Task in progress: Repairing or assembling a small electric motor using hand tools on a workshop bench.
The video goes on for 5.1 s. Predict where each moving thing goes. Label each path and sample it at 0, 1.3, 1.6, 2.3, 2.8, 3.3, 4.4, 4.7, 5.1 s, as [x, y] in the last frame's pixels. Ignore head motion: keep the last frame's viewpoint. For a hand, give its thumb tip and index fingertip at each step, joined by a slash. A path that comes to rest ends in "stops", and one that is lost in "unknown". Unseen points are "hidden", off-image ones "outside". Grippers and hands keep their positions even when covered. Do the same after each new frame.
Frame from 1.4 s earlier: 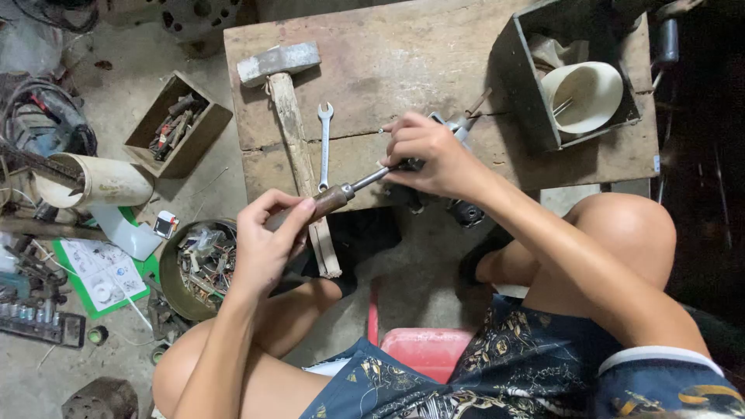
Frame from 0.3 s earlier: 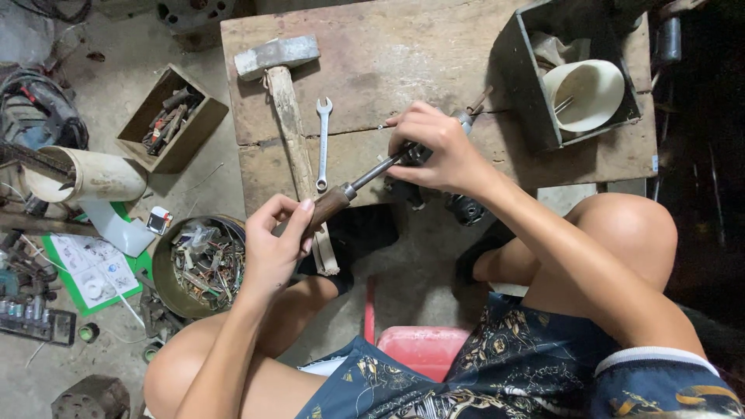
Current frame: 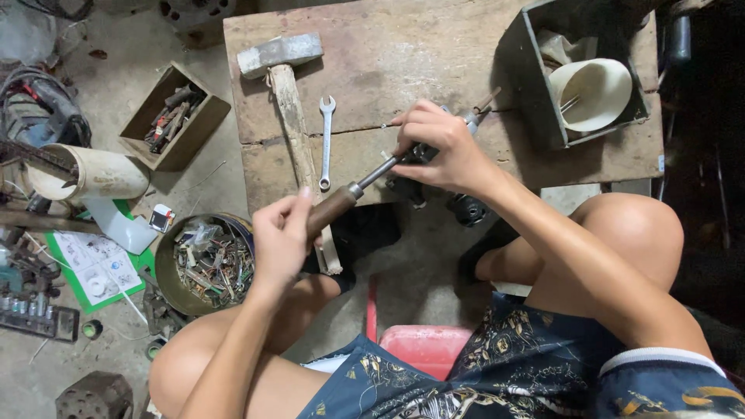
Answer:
wooden-handled screwdriver: [353, 191] [344, 177] [349, 177] [352, 176] [346, 165] [342, 155] [334, 154] [326, 129] [352, 135]
left hand: [309, 193]/[322, 215] [307, 208]/[300, 194] [309, 208]/[301, 195] [297, 182]/[312, 199] [310, 180]/[306, 188] [312, 171]/[304, 179] [322, 180]/[319, 175] [316, 157]/[310, 159] [349, 163]/[332, 154]
right hand: [397, 170]/[405, 152] [391, 161]/[398, 143] [394, 161]/[400, 146] [391, 163]/[394, 146] [389, 158]/[396, 140] [391, 156]/[392, 136] [391, 158]/[392, 131] [406, 161]/[412, 111] [416, 161]/[422, 110]

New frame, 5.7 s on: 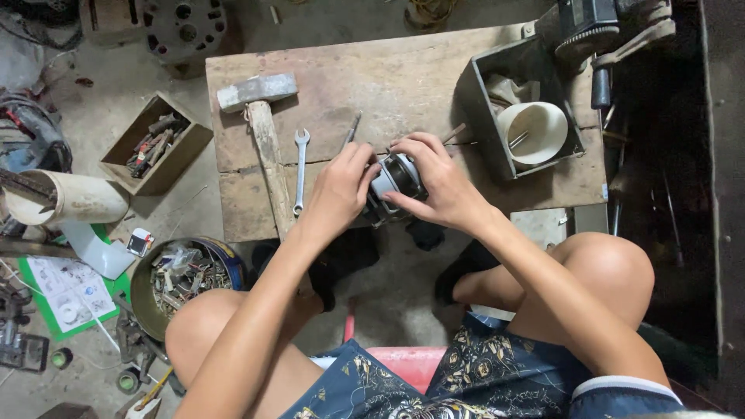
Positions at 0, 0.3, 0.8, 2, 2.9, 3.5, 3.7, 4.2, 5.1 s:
small electric motor: [398, 177] [397, 178] [394, 180] [396, 180] [394, 183] [393, 185] [391, 183] [399, 190] [401, 196]
left hand: [377, 167]/[371, 158] [372, 178]/[378, 158] [377, 171]/[368, 158] [374, 159]/[371, 157] [378, 171]/[371, 161] [372, 169]/[373, 161] [373, 168]/[365, 161] [369, 191]/[383, 173] [374, 197]/[377, 186]
right hand: [388, 197]/[395, 147] [387, 199]/[394, 147] [388, 199]/[387, 155] [389, 199]/[391, 154] [387, 202]/[389, 157] [387, 200]/[384, 150] [386, 202]/[389, 142] [393, 217]/[402, 145] [396, 222]/[402, 156]

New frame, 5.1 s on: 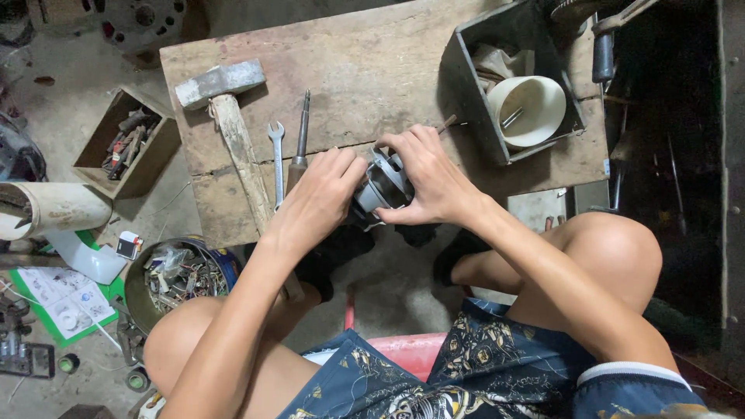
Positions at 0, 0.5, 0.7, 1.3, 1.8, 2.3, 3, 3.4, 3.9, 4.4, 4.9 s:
wooden-handled screwdriver: [299, 159] [299, 159] [299, 159] [299, 159] [299, 159] [299, 160] [318, 218] [315, 221] [317, 223] [316, 218] [324, 211]
small electric motor: [384, 184] [383, 186] [384, 184] [383, 185] [378, 193] [387, 172] [398, 167] stops
left hand: [355, 187]/[357, 176] [364, 176]/[354, 169] [373, 182]/[361, 169] [360, 187]/[362, 183] [366, 192]/[355, 183] [314, 189]/[284, 177] [310, 244]/[299, 229] [307, 245]/[295, 230] [308, 246]/[298, 230] [303, 255]/[279, 224] [305, 243]/[294, 225]
right hand: [382, 212]/[381, 141] [379, 214]/[381, 141] [378, 211]/[379, 142] [371, 214]/[374, 140] [374, 227]/[367, 147] [396, 195]/[389, 109] [410, 192]/[392, 98] stops

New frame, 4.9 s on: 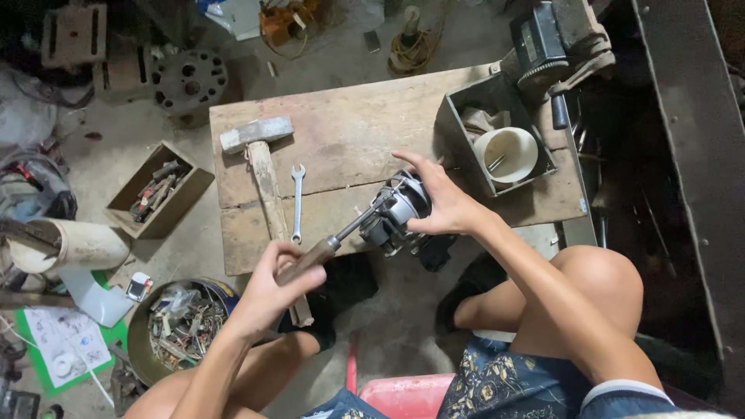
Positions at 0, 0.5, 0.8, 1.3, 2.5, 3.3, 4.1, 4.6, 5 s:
left hand: [313, 271]/[303, 256] [309, 277]/[300, 270] [303, 268]/[300, 266] [309, 274]/[294, 262] [305, 273]/[287, 261] [300, 269]/[304, 283] [305, 269]/[310, 279] [308, 278]/[310, 288] [302, 275]/[306, 294]

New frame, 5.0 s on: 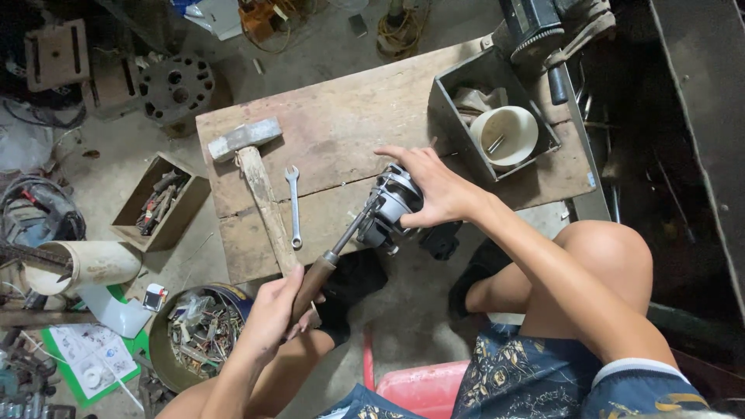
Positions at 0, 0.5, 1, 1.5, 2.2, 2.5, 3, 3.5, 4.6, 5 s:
wooden-handled screwdriver: [331, 257] [328, 255] [326, 255] [326, 256] [325, 256] [321, 256] [320, 256] [322, 257] [343, 186] [339, 180]
left hand: [302, 280]/[309, 297] [280, 270]/[308, 287] [293, 279]/[306, 296] [290, 282]/[305, 298] [313, 300]/[297, 278] [284, 284]/[296, 288] [281, 286]/[288, 296] [284, 285]/[299, 296] [350, 198]/[336, 199] [374, 208]/[363, 201]
right hand: [407, 222]/[380, 148] [406, 222]/[379, 148] [405, 222]/[377, 150] [405, 222]/[378, 150] [406, 223]/[378, 151] [406, 223]/[378, 150] [407, 223]/[378, 152] [406, 223]/[377, 151] [402, 227]/[375, 158] [396, 230]/[368, 163]

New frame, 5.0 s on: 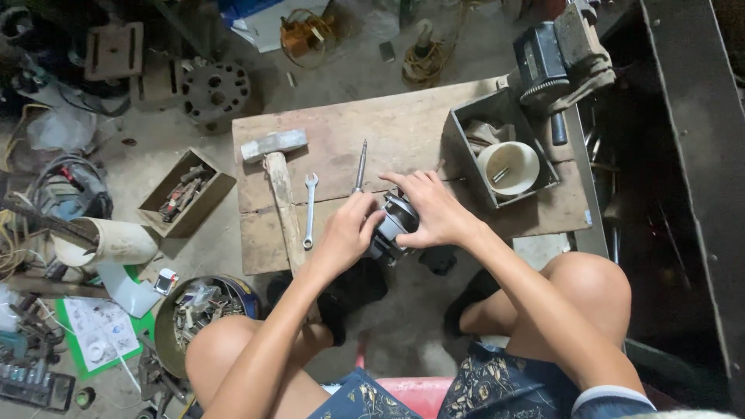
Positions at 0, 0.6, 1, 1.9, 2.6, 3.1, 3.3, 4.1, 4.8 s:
left hand: [384, 215]/[375, 208] [377, 217]/[374, 208] [381, 219]/[373, 209] [392, 208]/[379, 202] [371, 199]/[357, 201] [374, 212]/[377, 199] [367, 214]/[375, 198] [377, 205]/[369, 204] [379, 202]/[374, 205]
right hand: [402, 240]/[383, 173] [399, 240]/[383, 174] [400, 239]/[385, 174] [395, 243]/[386, 174] [391, 236]/[388, 190] stops

